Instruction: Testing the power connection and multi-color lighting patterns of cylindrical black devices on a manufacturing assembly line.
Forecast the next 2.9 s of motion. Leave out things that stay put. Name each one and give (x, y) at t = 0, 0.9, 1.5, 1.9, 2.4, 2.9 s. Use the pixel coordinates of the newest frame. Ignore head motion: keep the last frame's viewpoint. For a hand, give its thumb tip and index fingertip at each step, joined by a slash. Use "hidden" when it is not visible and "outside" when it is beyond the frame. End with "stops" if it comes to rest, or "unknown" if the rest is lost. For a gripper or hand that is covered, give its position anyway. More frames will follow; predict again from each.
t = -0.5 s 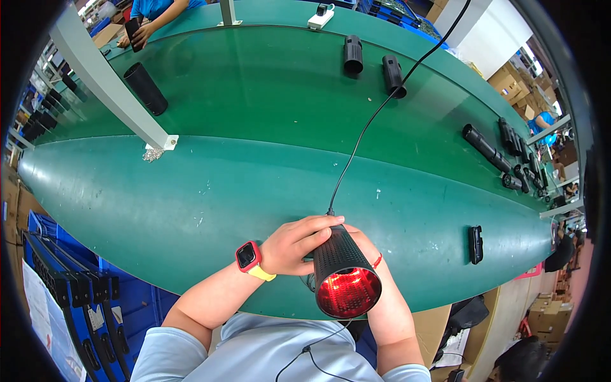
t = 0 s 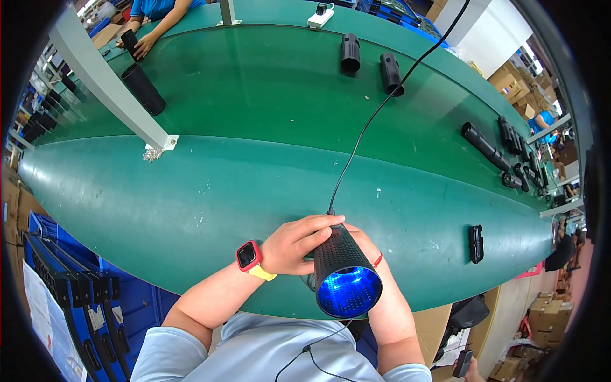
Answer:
black cylindrical light device: (344, 270) (332, 276) (336, 281) (312, 250) (304, 202) (298, 195)
black power cable: (370, 120) (377, 120) (377, 117) (353, 102) (376, 98) (385, 94)
left hand: (329, 245)/(340, 230) (323, 264)/(337, 227) (322, 254)/(337, 229) (312, 230)/(320, 208) (322, 255)/(324, 212) (327, 248)/(327, 203)
right hand: (335, 240)/(322, 233) (340, 242)/(320, 233) (337, 239)/(320, 228) (330, 235)/(319, 223) (337, 238)/(320, 230) (329, 229)/(315, 222)

